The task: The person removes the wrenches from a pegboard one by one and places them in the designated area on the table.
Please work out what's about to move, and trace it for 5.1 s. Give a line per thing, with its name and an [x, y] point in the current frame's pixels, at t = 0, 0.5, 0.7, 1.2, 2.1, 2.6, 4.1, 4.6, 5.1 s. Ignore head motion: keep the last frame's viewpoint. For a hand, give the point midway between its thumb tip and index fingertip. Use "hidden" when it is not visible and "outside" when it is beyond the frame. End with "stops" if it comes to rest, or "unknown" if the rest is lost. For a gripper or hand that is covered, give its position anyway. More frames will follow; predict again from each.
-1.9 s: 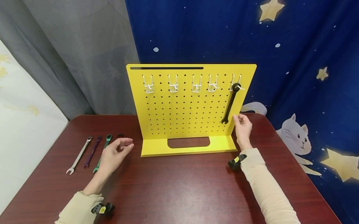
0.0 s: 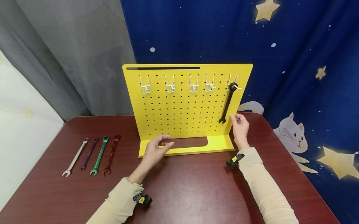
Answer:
left hand: [170, 142] [178, 140] [181, 139] [188, 135] [199, 131] [204, 127] [216, 118] [217, 116] [219, 114]

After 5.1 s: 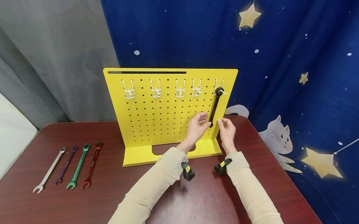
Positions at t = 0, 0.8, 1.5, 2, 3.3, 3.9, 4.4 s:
black ratchet wrench: [215, 107] [215, 108] [217, 109] [216, 111] [217, 112] [219, 114] [222, 115]
left hand: [207, 118] [211, 118] [213, 119] [213, 119] [214, 121] [216, 123] [218, 125]

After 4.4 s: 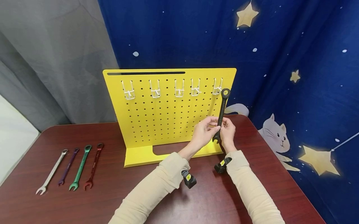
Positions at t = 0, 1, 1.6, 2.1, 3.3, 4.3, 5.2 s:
black ratchet wrench: [222, 114] [210, 129] [201, 136] [193, 142] [171, 148] [148, 153] [126, 156]
left hand: [217, 124] [206, 139] [197, 148] [189, 153] [167, 160] [143, 165] [122, 167]

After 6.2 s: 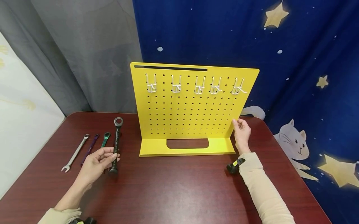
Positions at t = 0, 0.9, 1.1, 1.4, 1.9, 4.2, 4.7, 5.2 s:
black ratchet wrench: [117, 144] [105, 144] [103, 143] [99, 143] [89, 143] hidden [64, 152] [63, 152]
left hand: [113, 154] [102, 153] [100, 152] [95, 152] [85, 152] unknown

